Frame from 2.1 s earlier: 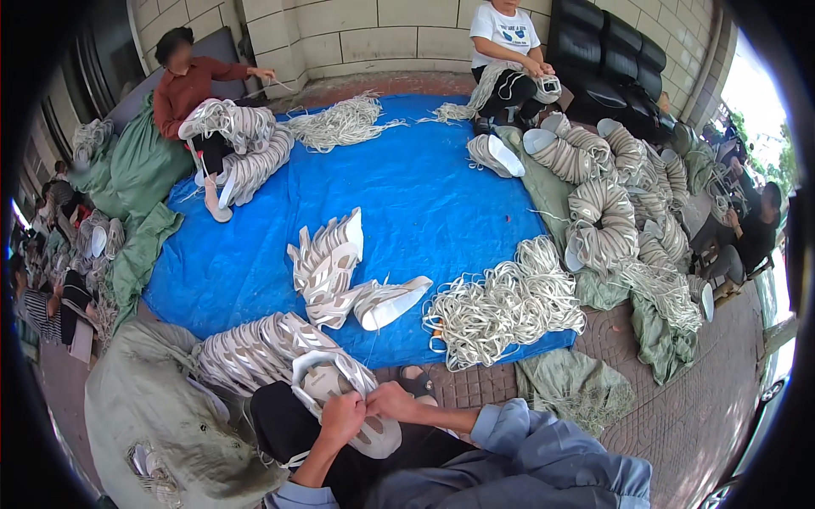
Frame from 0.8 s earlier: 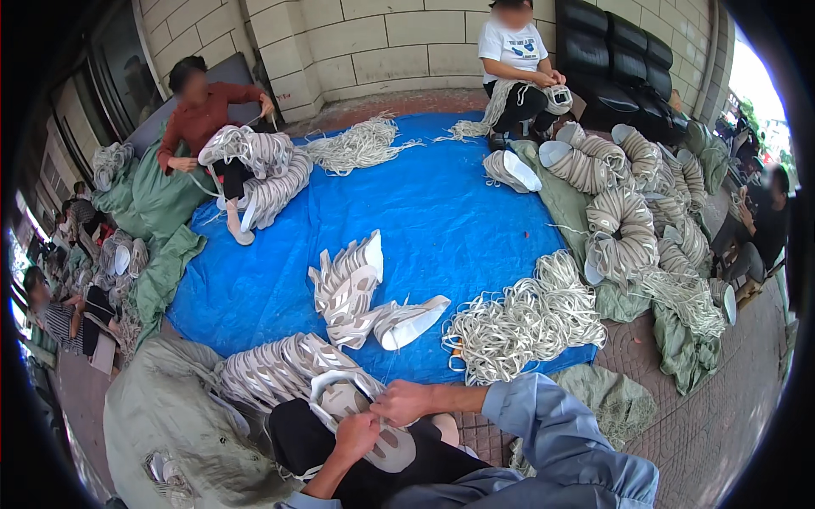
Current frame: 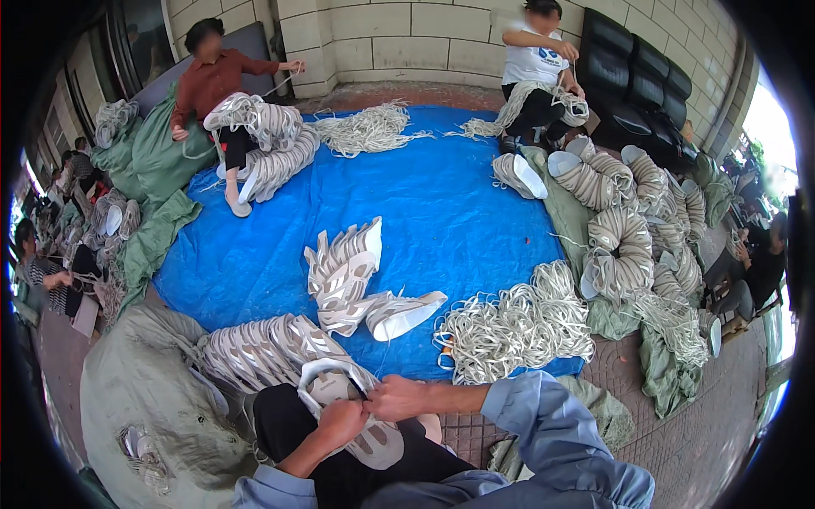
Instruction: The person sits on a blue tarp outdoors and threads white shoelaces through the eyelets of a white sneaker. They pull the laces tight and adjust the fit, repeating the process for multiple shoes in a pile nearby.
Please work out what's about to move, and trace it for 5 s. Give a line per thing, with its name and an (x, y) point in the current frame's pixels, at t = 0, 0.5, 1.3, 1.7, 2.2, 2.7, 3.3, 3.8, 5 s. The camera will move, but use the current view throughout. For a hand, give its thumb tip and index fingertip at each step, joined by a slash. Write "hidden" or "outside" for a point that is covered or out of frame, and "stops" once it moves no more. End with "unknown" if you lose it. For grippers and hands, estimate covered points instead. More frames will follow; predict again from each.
flat white shoelace: (363, 412) (365, 411) (348, 431) (347, 434) (335, 438) (335, 431) (343, 428) (347, 412) (322, 399)
left hand: (366, 411)/(359, 416) (366, 409)/(359, 410) (337, 405)/(336, 399) (329, 402)/(329, 398) (322, 393)/(329, 388) (312, 396)/(317, 391) (328, 416)/(313, 398) (413, 467)/(403, 443) (296, 352)/(315, 361)
right hand: (377, 411)/(376, 405) (378, 412)/(378, 407) (347, 417)/(342, 410) (337, 414)/(337, 413) (324, 419)/(326, 422) (324, 414)/(325, 414) (319, 398)/(323, 400) (252, 203)/(256, 212) (329, 215)/(339, 203)

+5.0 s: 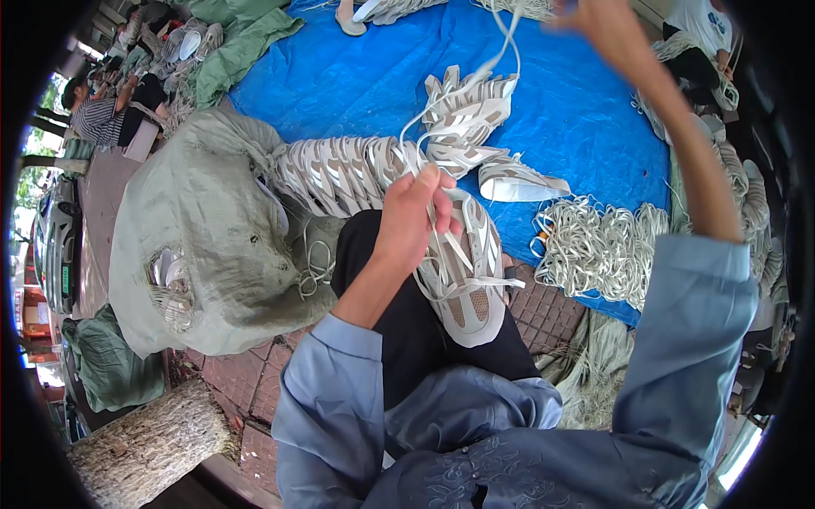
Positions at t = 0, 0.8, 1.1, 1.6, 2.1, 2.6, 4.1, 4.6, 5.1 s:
flat white shoelace: (448, 242) (459, 267) (458, 268) (456, 261) (454, 272) (439, 291) (458, 267) (463, 206) (470, 201)
left hand: (433, 172)/(450, 191) (400, 174)/(419, 188) (400, 169)/(420, 182) (442, 160)/(453, 183) (434, 264)/(442, 243) (383, 316)/(387, 308) (489, 343)/(490, 316) (484, 345)/(490, 324) (452, 300)/(459, 282)
right hand: (545, 29)/(552, 26) (540, 261)/(520, 229) (537, 268)/(517, 240) (506, 243)/(495, 212) (464, 218)/(449, 225) (462, 217)/(450, 225) (420, 164)/(427, 186) (454, 7)/(446, 31) outside

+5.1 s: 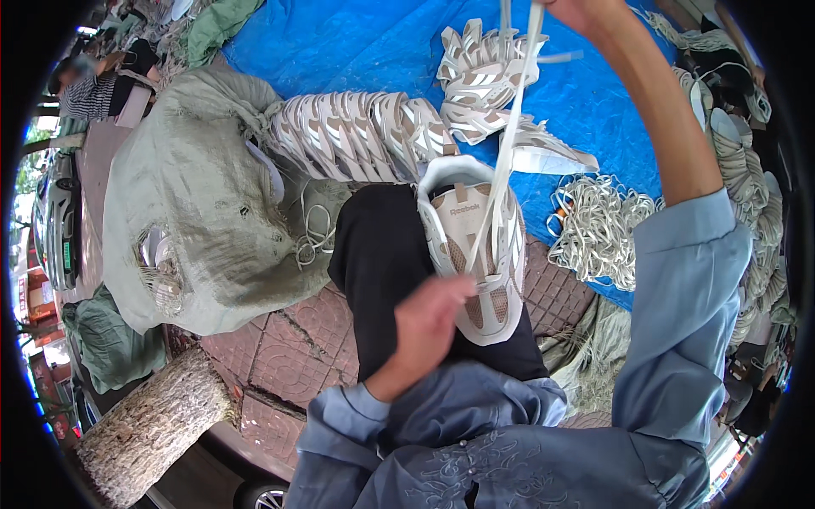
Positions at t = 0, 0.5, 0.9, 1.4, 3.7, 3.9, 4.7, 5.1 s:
flat white shoelace: (499, 191) (467, 224) (472, 257) (481, 263) (470, 255) (465, 257) (468, 258) (447, 268)
left hand: (465, 298)/(475, 280) (381, 149)/(405, 166) (122, 262)/(133, 258) (104, 316)/(111, 308) (152, 245)/(156, 233) (79, 303)/(81, 299) (146, 283)/(152, 269) (433, 272)/(434, 271)

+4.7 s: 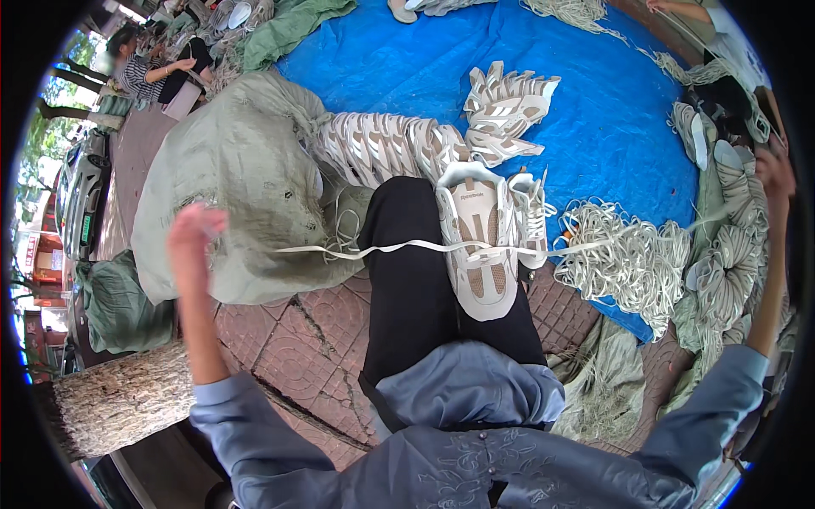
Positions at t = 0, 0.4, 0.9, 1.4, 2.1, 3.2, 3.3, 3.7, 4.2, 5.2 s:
flat white shoelace: (479, 251) (461, 259) (465, 266) (462, 272) (466, 264) (474, 259) (475, 260) (477, 261) (478, 258) (472, 241)
left hand: (193, 223)/(201, 215) (449, 251)/(449, 249) (453, 266)/(456, 257) (449, 266)/(446, 260) (457, 255)/(454, 255) (481, 237)/(478, 242) (479, 237)/(478, 242) (487, 240)/(488, 242) (485, 241)/(484, 246) (299, 147)/(298, 144)

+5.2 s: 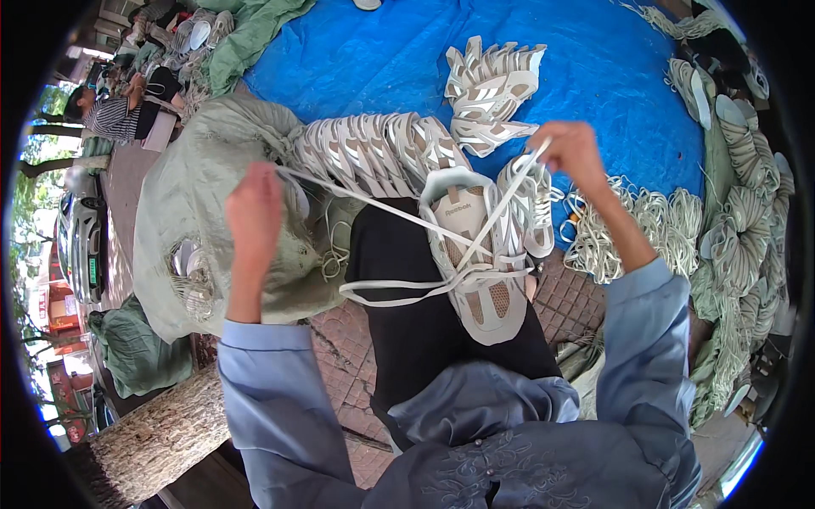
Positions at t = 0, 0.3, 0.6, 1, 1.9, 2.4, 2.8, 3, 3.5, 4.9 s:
flat white shoelace: (469, 255) (466, 256) (469, 260) (462, 261) (477, 258) (475, 262) (473, 260) (472, 259) (475, 260) (485, 252)
left hand: (265, 184)/(263, 181) (171, 260)/(173, 265) (356, 244)/(354, 228) (454, 286)/(457, 281) (451, 273)/(455, 259) (453, 252)/(451, 250) (453, 251)/(456, 244) (450, 252)/(454, 245) (451, 252)/(451, 248) (485, 266)/(485, 282)
right hand: (548, 151)/(542, 154) (679, 102)/(685, 114) (552, 207)/(543, 189) (492, 252)/(480, 250) (556, 229)/(560, 228) (509, 281)/(509, 275) (508, 272)/(507, 268) (517, 264)/(510, 262) (519, 281)/(522, 279) (511, 251)/(498, 229)

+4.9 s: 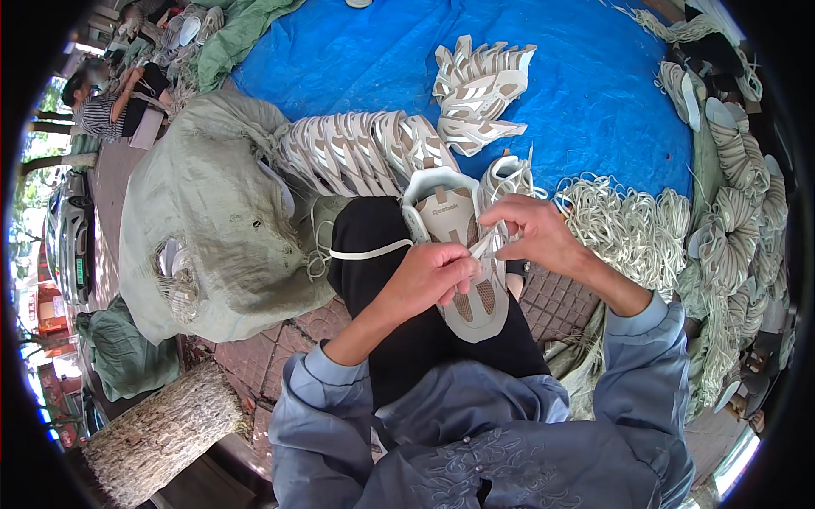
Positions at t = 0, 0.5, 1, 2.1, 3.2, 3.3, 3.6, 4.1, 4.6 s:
flat white shoelace: (472, 252) (468, 266) (468, 260) (473, 252) (468, 263) (467, 263) (453, 263) (447, 262) (442, 256)
left hand: (472, 266)/(472, 282) (452, 255)/(448, 248) (448, 255)/(443, 252) (481, 271)/(478, 268) (439, 251)/(438, 245) (438, 251)/(436, 246) (343, 253)/(342, 251) (285, 238)/(286, 238) (281, 254)/(285, 245)
right hand: (498, 251)/(486, 228) (522, 287)/(518, 281) (523, 256)/(519, 254) (504, 257)/(500, 240) (528, 261)/(517, 252) (529, 261)/(518, 251) (505, 262)/(501, 252) (483, 256)/(484, 249) (486, 256)/(485, 252)

